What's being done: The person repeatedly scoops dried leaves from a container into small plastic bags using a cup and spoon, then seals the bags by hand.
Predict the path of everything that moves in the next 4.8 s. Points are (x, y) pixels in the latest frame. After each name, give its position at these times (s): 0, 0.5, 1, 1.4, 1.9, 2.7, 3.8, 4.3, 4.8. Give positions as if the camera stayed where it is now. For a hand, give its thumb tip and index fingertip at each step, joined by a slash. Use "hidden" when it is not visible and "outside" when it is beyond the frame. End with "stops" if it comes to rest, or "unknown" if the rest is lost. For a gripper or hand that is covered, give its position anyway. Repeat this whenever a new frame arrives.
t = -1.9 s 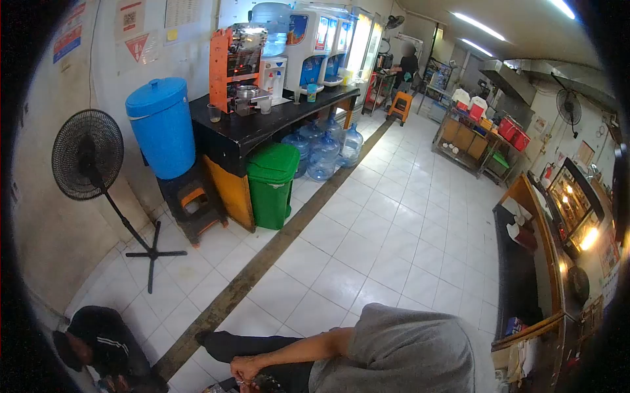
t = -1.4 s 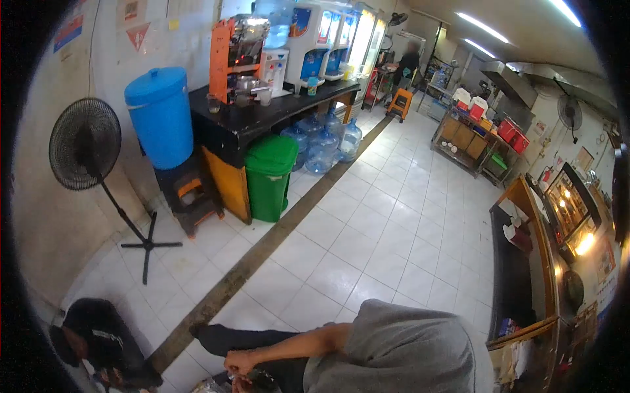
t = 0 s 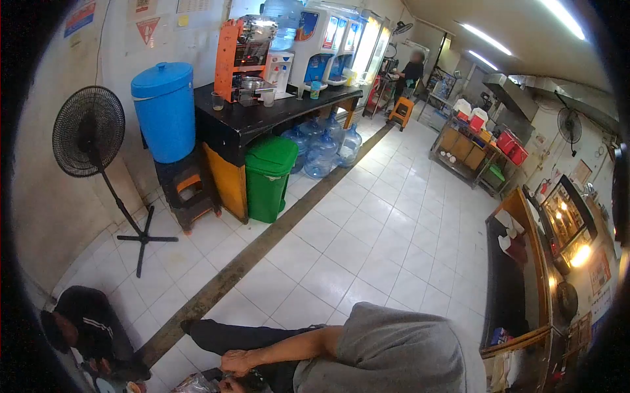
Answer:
small clear zip bag: (229, 377) (225, 375) (223, 373) (223, 377) (232, 385) (244, 392) outside outside outside
left hand: (224, 377)/(222, 375) (221, 376)/(218, 373) (220, 377)/(214, 374) (218, 381)/(211, 378) (223, 387)/(212, 391) (249, 392)/outside outside outside outside
right hand: (236, 374)/(232, 369) (229, 367)/(225, 369) (225, 366)/(222, 366) (226, 371)/(221, 373) (237, 375)/(226, 369) (243, 378)/(239, 379) outside outside outside/(225, 392)

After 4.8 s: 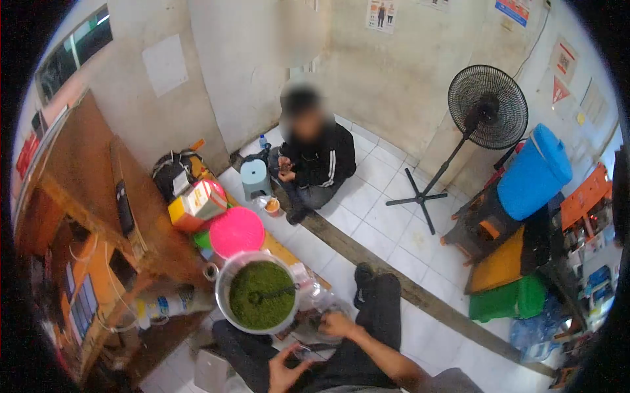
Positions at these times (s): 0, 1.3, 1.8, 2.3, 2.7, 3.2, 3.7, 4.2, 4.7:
small clear zip bag: (303, 354) (343, 367) (324, 353) (341, 327) (337, 322) (335, 335) (316, 351) (323, 293) (283, 324)
left hand: (310, 362)/(299, 348) (348, 374)/(340, 356) (335, 357)/(326, 346) (340, 322)/(345, 317) (344, 312)/(348, 311) (331, 332)/(340, 326) (303, 355)/(313, 337) (280, 291)/(317, 252) (247, 329)/(270, 297)
right hand: (320, 329)/(323, 322) (344, 368)/(342, 359) (366, 315)/(372, 300) (411, 331)/(409, 319) outside (397, 320)/(423, 304) (378, 305)/(387, 281) (420, 283)/(425, 288) (388, 321)/(387, 318)

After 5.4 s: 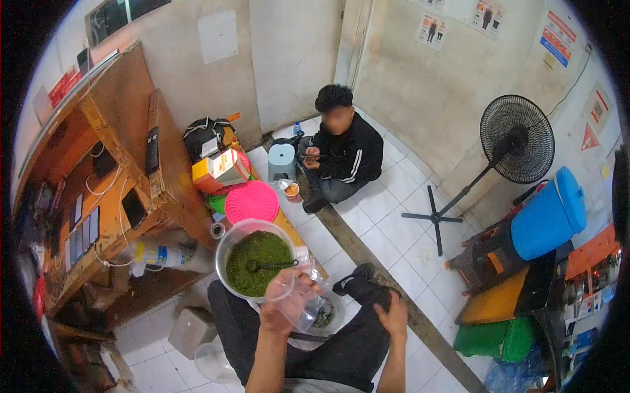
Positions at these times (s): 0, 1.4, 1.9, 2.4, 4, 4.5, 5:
small clear zip bag: (299, 304) (300, 293) (307, 297) (310, 297) (456, 104) (299, 209) (233, 254)
left hand: (263, 306)/(298, 274) (313, 310)/(302, 274) (317, 315)/(310, 280) (318, 314)/(314, 280) (453, 146)/(445, 51) (421, 84)/(404, 51) (247, 274)/(236, 242)
right hand: (371, 306)/(382, 291) (346, 304)/(361, 282) (339, 338)/(352, 317) (344, 320)/(359, 299) (365, 288)/(386, 279) (366, 280)/(376, 278) (371, 294)/(388, 280)

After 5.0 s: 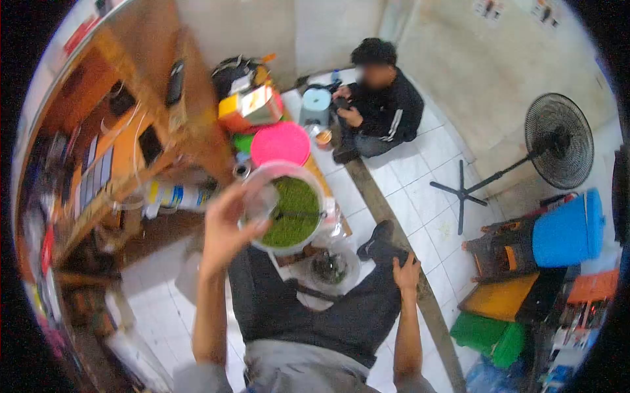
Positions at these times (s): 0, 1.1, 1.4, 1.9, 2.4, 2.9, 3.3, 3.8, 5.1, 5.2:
small clear zip bag: (260, 201) (246, 209) (244, 277) (292, 275) (316, 285) (295, 282) (264, 282) (253, 278) (212, 241) (213, 237)
black long-handled measuring spoon: (298, 215) (298, 215) (298, 215) (298, 215) (298, 215) (298, 215) (286, 213) (298, 210) (274, 230) (274, 228)
left hand: (275, 226)/(265, 187) (244, 214)/(242, 193) (243, 271)/(240, 259) (301, 286)/(292, 260) (321, 296)/(319, 271) (304, 293)/(296, 268) (275, 295)/(262, 273) (264, 291)/(249, 268) (225, 250)/(206, 230) (225, 246)/(205, 225)
right hand: (393, 261)/(412, 250) (392, 158)/(395, 157) (368, 256)/(386, 238) (306, 274)/(305, 263) (319, 291)/(320, 276) (315, 253)/(316, 246) (298, 215)/(300, 215) (301, 224)/(303, 225) (276, 232)/(276, 227) (277, 231)/(278, 226)

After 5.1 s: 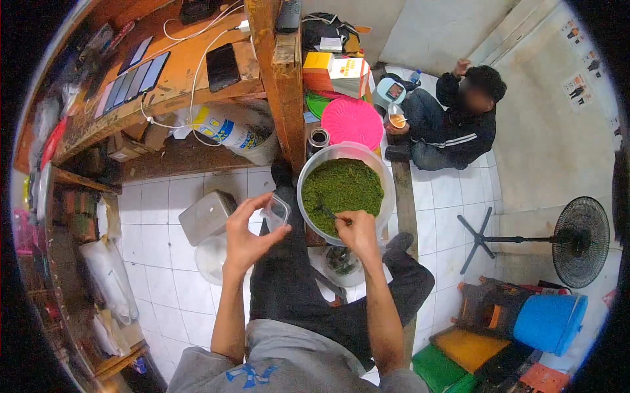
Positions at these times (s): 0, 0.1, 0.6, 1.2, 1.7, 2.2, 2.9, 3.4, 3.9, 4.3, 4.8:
small clear zip bag: (276, 211) (280, 208) (342, 188) (343, 185) (359, 179) (366, 197) (373, 254) (376, 240) hidden hidden hidden
small clear zip bag: hidden hidden hidden hidden hidden hidden hidden hidden hidden (372, 224) (394, 254)
black long-handled measuring spoon: (333, 215) (332, 212) (385, 207) (371, 202) (371, 208) (371, 213) stops
left hand: (287, 227)/(272, 196) (291, 223)/(275, 191) (349, 200)/(341, 174) (355, 198)/(346, 170) (350, 200)/(329, 155) (360, 192)/(364, 188) (367, 252)/(366, 250) (334, 276)/(334, 263) (336, 283)/(337, 273) (339, 282)/(340, 273) (383, 265)/(383, 263)
right hand: (339, 221)/(339, 214) (340, 219)/(340, 213) (389, 219)/(390, 211) (386, 216)/(388, 208) (365, 194)/(366, 187) (380, 199)/(383, 188) (378, 259)/(387, 245) (380, 243)/(386, 237) (374, 224)/(377, 217) (377, 221)/(377, 217) (398, 262)/(396, 259)

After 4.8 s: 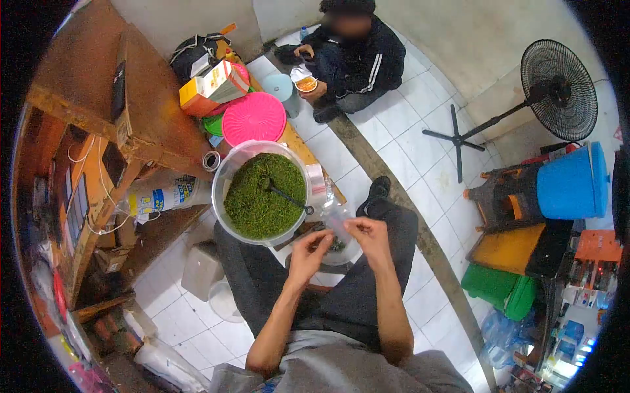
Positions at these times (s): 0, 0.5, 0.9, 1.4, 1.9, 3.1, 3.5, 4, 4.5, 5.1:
small clear zip bag: (337, 221) (331, 255) (325, 262) (328, 264) (364, 274) (325, 294) (305, 298) (258, 285) (210, 277) (202, 221)
black long-handled measuring spoon: (286, 196) (286, 196) (286, 196) (286, 196) (286, 196) (286, 196) (286, 196) (268, 192) (261, 203) (273, 201)
left hand: (329, 239)/(331, 235) (326, 255)/(328, 256) (323, 263)/(322, 267) (326, 269)/(322, 272) (356, 273)/(355, 260) (329, 312)/(323, 278) (314, 310)/(304, 284) (268, 298)/(250, 274) (224, 286)/(201, 266) (213, 227)/(192, 210)
right hand: (345, 227)/(344, 224) (327, 264)/(333, 241) (330, 264)/(329, 250) (339, 272)/(341, 253) (377, 285)/(379, 280) (333, 300)/(333, 283) (314, 302)/(309, 290) (284, 204)/(281, 199) (269, 208)/(267, 205) (282, 208)/(282, 204)

